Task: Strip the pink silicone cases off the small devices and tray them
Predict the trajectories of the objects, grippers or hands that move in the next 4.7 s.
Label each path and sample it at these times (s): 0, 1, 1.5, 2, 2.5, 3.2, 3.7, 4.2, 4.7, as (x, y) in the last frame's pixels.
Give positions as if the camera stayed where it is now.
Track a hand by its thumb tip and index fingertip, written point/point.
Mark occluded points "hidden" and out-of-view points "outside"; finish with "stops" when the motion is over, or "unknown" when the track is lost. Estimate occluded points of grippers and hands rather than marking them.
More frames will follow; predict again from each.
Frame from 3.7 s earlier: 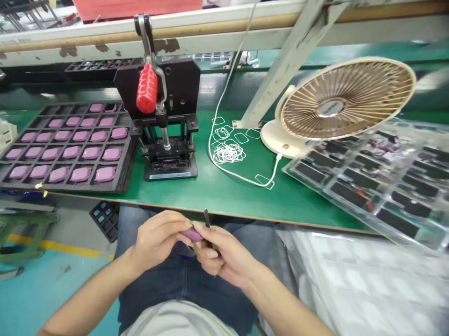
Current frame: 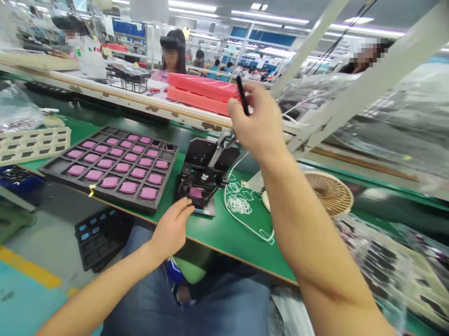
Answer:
black tweezers: (243, 96) (276, 240) (249, 242) (227, 265) (225, 268) (271, 230) (301, 237) (352, 247) (413, 259)
red-handled press lever: (242, 117) (229, 163) stops
small pink device with yellow battery: (169, 147) (168, 176) (168, 198) (194, 242) (193, 243) (193, 243) (190, 250) (201, 266) (212, 257)
right hand: (231, 107)/(228, 108) (281, 226)/(260, 235) (234, 239)/(233, 236) (205, 253)/(206, 242) (203, 256)/(203, 246) (248, 215)/(247, 211) (295, 223)/(279, 221) (360, 256)/(371, 261) (365, 250)/(370, 248)

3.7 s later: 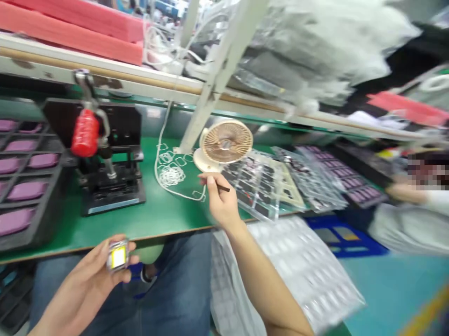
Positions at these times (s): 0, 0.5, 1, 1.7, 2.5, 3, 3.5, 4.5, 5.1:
black tweezers: (220, 186) (252, 178) (282, 170) (161, 243) (186, 279) (200, 300) (309, 333) (201, 266) (190, 285)
small pink device with yellow battery: (118, 256) (146, 265) (146, 252) (116, 253) (119, 256) (157, 264) (171, 279) (177, 297) (158, 278)
left hand: (117, 242)/(125, 235) (134, 251)/(140, 242) (135, 244)/(140, 233) (119, 262)/(111, 244) (118, 266)/(114, 246) (140, 255)/(138, 242) (159, 277)/(155, 253) (172, 290)/(177, 274) (152, 287)/(159, 262)
right hand: (213, 176)/(204, 178) (258, 178)/(263, 178) (259, 175)/(262, 171) (135, 256)/(138, 263) (129, 261)/(137, 260) (191, 283)/(191, 282) (301, 335)/outside (180, 268)/(180, 272) (171, 282)/(171, 273)

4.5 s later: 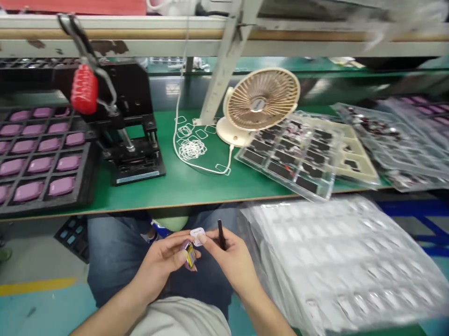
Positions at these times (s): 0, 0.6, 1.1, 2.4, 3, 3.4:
black tweezers: (221, 235) (208, 250) (195, 264) (176, 213) (166, 184) (158, 159)
small pink device with yellow battery: (189, 254) (175, 242) (171, 241) (163, 227) (138, 209) (120, 197)
pink back cover: (198, 236) (188, 235) (172, 240) (163, 227) (138, 209) (120, 197)
left hand: (189, 251)/(196, 240) (171, 247)/(177, 228) (169, 254)/(171, 225) (154, 237)/(157, 220) (137, 183)/(141, 176) (118, 197)/(125, 186)
right hand: (199, 235)/(199, 239) (189, 245)/(189, 237) (181, 251)/(176, 245) (158, 216)/(168, 230) unknown

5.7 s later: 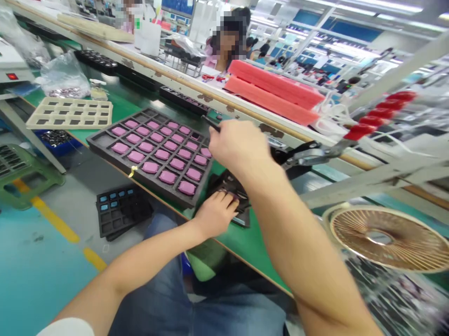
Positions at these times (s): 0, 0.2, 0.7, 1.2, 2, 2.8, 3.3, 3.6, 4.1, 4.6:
black tweezers: (213, 123) outside (312, 221) (312, 249) (311, 284) (293, 315) (293, 317) (291, 318) stops
red-handled press lever: (379, 116) (368, 120) (310, 178) stops
small pink device with yellow battery: (194, 133) (194, 133) (194, 133) (201, 161) (225, 248) (238, 264) (235, 263) stops
left hand: (236, 213)/(240, 203) (238, 213)/(242, 201) (207, 200)/(222, 208) (212, 131)/(207, 126) (250, 244)/(243, 237) (269, 271)/(259, 257) (260, 270)/(253, 255) (262, 270)/(253, 255) (254, 268)/(251, 255) (252, 268)/(250, 255)
right hand: (213, 134)/(221, 135) (412, 63)/(403, 83) (320, 191)/(302, 174) unknown

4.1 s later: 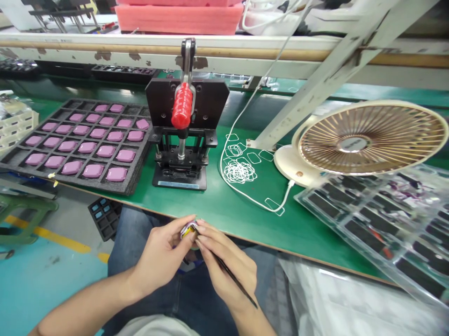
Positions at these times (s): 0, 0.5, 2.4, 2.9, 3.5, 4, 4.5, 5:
black tweezers: (230, 273) (230, 271) outside outside outside (253, 299) (245, 288) outside
small pink device with yellow battery: (189, 230) (190, 229) hidden hidden (209, 244) (217, 224) (211, 224) (213, 246)
right hand: (203, 245)/(197, 240) (204, 245)/(198, 240) (439, 216)/(439, 225) (411, 209)/(428, 204) (447, 201)/outside (229, 251)/(226, 246) (224, 246)/(221, 246) (218, 259)/(236, 232)

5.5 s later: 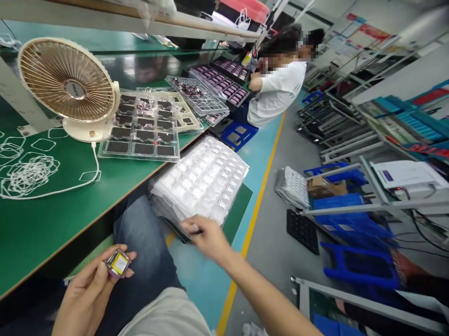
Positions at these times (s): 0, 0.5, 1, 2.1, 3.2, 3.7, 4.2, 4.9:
black tweezers: (196, 231) (217, 218) (125, 239) (90, 312) (64, 308) (46, 272) hidden hidden
small pink device with yellow battery: (119, 263) (115, 273) (81, 288) (37, 310) (30, 309) outside outside outside
pink back cover: hidden hidden (96, 256) (40, 307) (30, 309) outside outside outside
left hand: (110, 263)/(116, 248) (113, 266)/(122, 248) (80, 293)/(87, 265) (42, 330)/(32, 292) (13, 320)/(16, 298) outside outside outside
right hand: (185, 232)/(182, 227) (216, 220)/(219, 223) (93, 255)/(106, 257) (64, 307)/(41, 314) (21, 327)/(61, 311) outside/(43, 319) unknown

